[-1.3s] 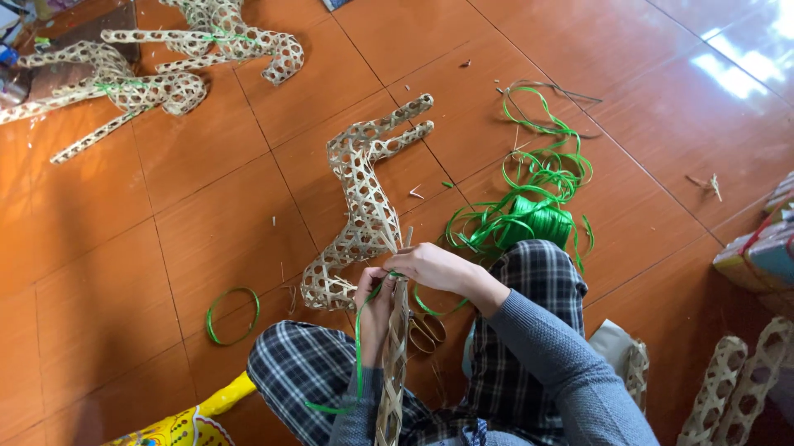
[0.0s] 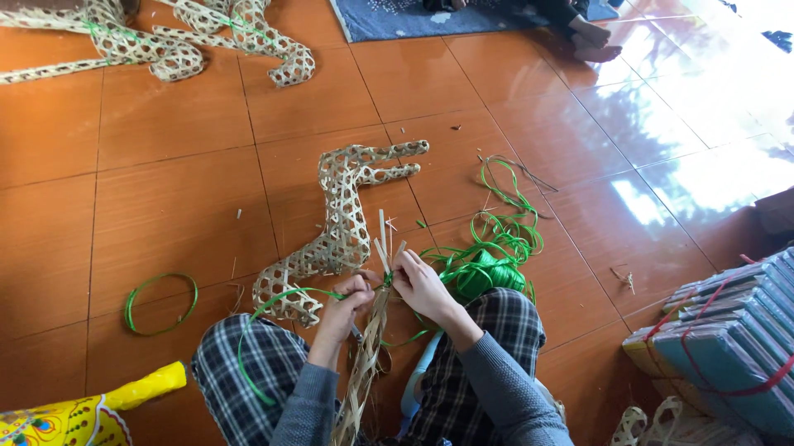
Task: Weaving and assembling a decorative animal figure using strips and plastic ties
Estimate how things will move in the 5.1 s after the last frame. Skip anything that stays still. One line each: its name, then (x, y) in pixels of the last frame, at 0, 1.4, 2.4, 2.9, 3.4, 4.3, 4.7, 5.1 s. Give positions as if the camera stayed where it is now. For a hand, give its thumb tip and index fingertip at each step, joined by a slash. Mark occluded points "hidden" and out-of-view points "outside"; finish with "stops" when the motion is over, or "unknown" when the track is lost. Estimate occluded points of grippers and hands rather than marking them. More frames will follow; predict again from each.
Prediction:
woven bamboo leg tube: (366, 359) (362, 362) (375, 365) (371, 363) (367, 363) (362, 367) (355, 371) (356, 359)
short green plastic strip: (267, 307) (324, 307) (406, 245) (389, 237) (370, 226) (413, 242) (367, 260) (374, 274)
left hand: (373, 291)/(360, 301) (381, 285)/(376, 293) (398, 302)/(396, 297) (385, 282)/(386, 282) (381, 284)/(379, 274) (374, 295)/(370, 284) (378, 300)/(370, 296) (366, 293)/(363, 297)
right hand: (396, 278)/(397, 272) (387, 300)/(384, 288) (392, 300)/(391, 293) (394, 295)/(391, 291) (393, 296)/(386, 296) (381, 293)/(377, 289) (376, 292)/(373, 290) (369, 291)/(369, 287)

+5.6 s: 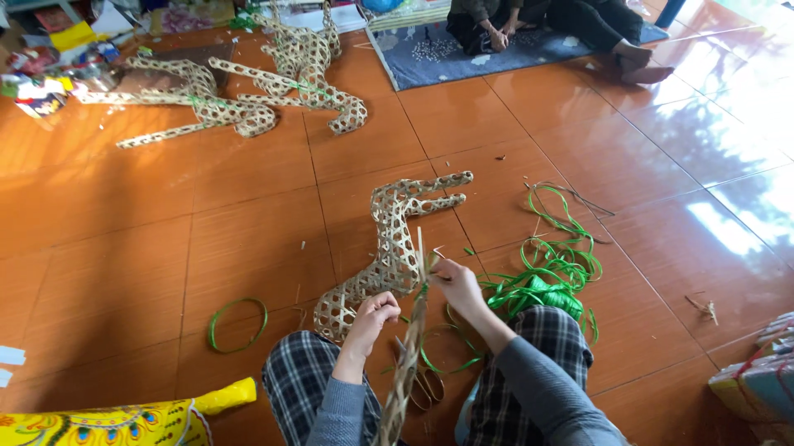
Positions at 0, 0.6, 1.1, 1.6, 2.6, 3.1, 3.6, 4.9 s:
woven bamboo leg tube: (407, 359) (379, 370) (329, 373) (339, 262) (362, 256) (369, 285) (376, 291) (410, 337)
scissors with brass handles: (422, 379) (422, 379) (422, 379) (422, 379) (422, 379) (418, 382) (420, 376) (430, 329)
short green plastic strip: (429, 266) (413, 282) (400, 266) (418, 198) (403, 203) (390, 238) (403, 248) (426, 293)
left hand: (400, 311)/(400, 316) (397, 298)/(389, 294) (350, 266)/(348, 267) (354, 182)/(355, 176) (354, 215)/(353, 214) (366, 246)/(371, 248) (365, 250)/(369, 254) (430, 304)/(438, 291)
right hand: (425, 280)/(428, 268) (423, 292)/(424, 277) (464, 281)/(464, 270) (460, 304)/(468, 297) (427, 365)/(428, 356) (419, 403)/(425, 404) (431, 395)/(433, 387) (432, 331)/(409, 328)

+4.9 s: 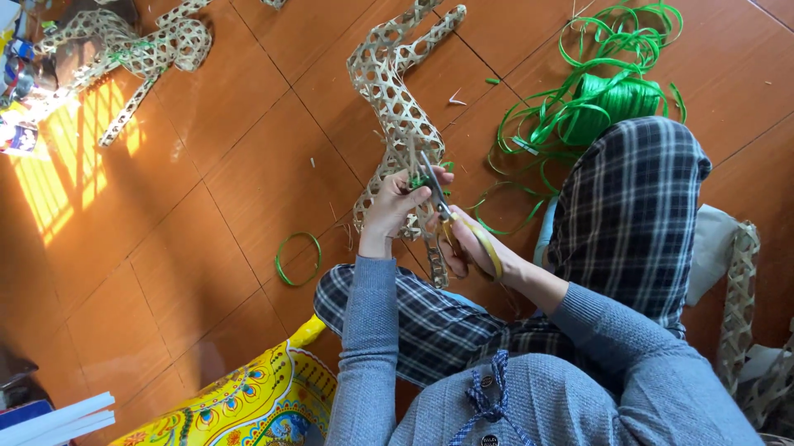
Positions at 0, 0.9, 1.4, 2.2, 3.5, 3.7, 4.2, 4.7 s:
woven bamboo horse body: (399, 114) (399, 114) (398, 119) (391, 129) (315, 72) (331, 76) (338, 74) (333, 88)
woven bamboo leg tube: (429, 235) (367, 207) (436, 67) (517, 15) (372, 126) (371, 129) (387, 134) (414, 141)
scissors with brass handles: (449, 217) (469, 250) stops
short green plastic strip: (434, 173) (428, 205) hidden hidden (420, 214) stops
left hand: (436, 192)/(443, 168) (339, 162)/(344, 150) (400, 149)/(410, 156) (413, 166)/(422, 163) (349, 171)/(330, 156) (348, 158)/(326, 143) (358, 152)/(335, 146) (365, 151)/(353, 171)
right hand: (451, 219)/(427, 223) (415, 179)/(416, 169) outside outside (369, 133)/(377, 126) (371, 144)/(379, 132) (373, 144)/(388, 136) (410, 163)/(409, 132)

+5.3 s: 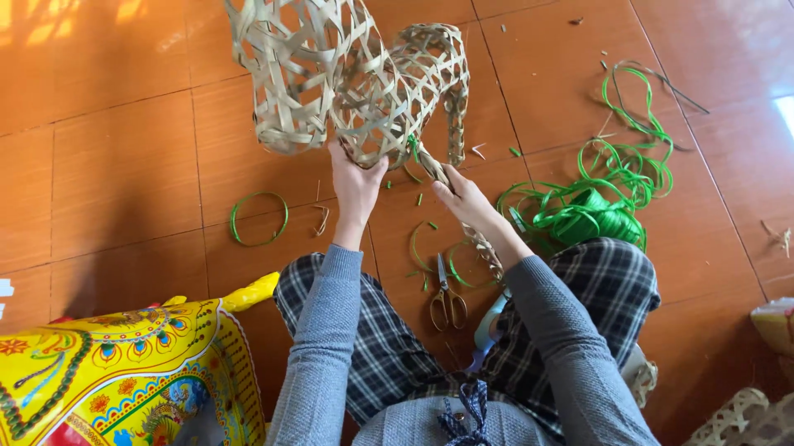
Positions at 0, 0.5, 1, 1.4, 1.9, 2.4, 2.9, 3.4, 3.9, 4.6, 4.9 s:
woven bamboo horse body: (378, 93) (381, 83) (394, 89) (388, 92) (392, 86) (382, 130) (368, 160) (384, 93) (372, 87) (390, 101) (392, 100)
woven bamboo leg tube: (462, 217) (447, 226) (435, 228) (440, 217) (438, 196) (425, 196) (431, 211) (427, 169) (423, 166) (458, 196) (436, 186)
left hand: (385, 159)/(351, 138) (367, 160)/(340, 115) (363, 161)/(332, 113) (356, 168)/(340, 129) (372, 165)/(353, 135) (358, 173)/(370, 148) (398, 164)/(396, 150) (375, 153)/(350, 132) stops
right hand: (435, 185)/(435, 169) (421, 169)/(407, 180) (413, 171)/(402, 199) (410, 168)/(405, 185) (416, 161)/(410, 169) (411, 173)/(421, 147) (413, 186)/(429, 180) (420, 183)/(436, 179) (415, 182)/(430, 177) (424, 181)/(442, 160) (420, 193)/(431, 160)

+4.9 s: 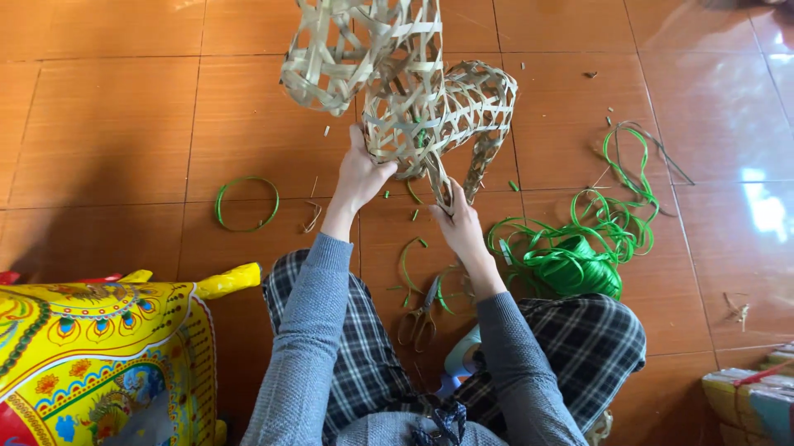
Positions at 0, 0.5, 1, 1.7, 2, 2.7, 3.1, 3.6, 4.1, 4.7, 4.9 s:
woven bamboo horse body: (424, 111) (456, 117) (473, 124) (454, 132) (444, 134) (422, 156) (417, 157) (424, 158) (425, 163) (427, 175) (431, 173)
woven bamboo leg tube: (447, 204) (472, 260) (481, 249) (485, 261) (463, 203) (442, 238) (448, 232) (455, 222) (455, 220) (458, 239) (460, 235)
left hand: (396, 166)/(375, 135) (453, 195)/(430, 160) (450, 200)/(451, 168) (438, 195)/(422, 173) (420, 190)/(396, 144) (413, 192)/(401, 162) (403, 191)/(397, 169) (400, 189)/(396, 160) (408, 198)/(401, 177) (426, 197)/(438, 192) (428, 193)/(436, 192)
right hand: (429, 208)/(447, 178) (449, 178)/(485, 145) (449, 171)/(494, 134) (472, 217)/(493, 187) (456, 212)/(459, 201) (420, 216)/(428, 216) (434, 212)/(441, 215) (441, 225)/(443, 224) (436, 221)/(444, 223) (443, 202)/(451, 213) (446, 205)/(452, 210)

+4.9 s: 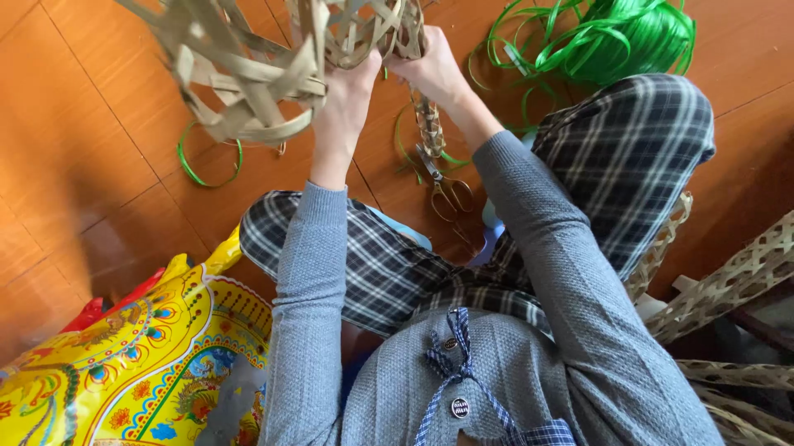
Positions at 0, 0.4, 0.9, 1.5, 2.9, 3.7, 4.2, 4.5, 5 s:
woven bamboo horse body: (341, 25) outside outside (354, 31) (316, 19) (307, 15) outside outside outside
woven bamboo leg tube: (422, 93) (407, 41) (403, 59) (425, 95) (382, 126) (359, 138) (384, 144) (452, 183) (467, 189)
short green plastic strip: (398, 134) (398, 134) (398, 134) (398, 134) hidden (399, 116) (352, 38) (420, 65) (417, 69)
left hand: (354, 56)/(361, 50) (344, 63)/(313, 32) (343, 77)/(329, 65) (376, 56)/(354, 38) (330, 74)/(329, 89) (332, 81)/(308, 84) (336, 54)/(317, 63) (360, 45)/(358, 47) (382, 52)/(378, 66)
right hand: (386, 60)/(396, 63) (394, 58)/(400, 54) (381, 78)/(391, 74) (390, 62)/(393, 49) (353, 122)/(375, 110) (395, 144)/(401, 141) (407, 37)/(397, 33) (439, 50)/(430, 47) (451, 54)/(448, 51)

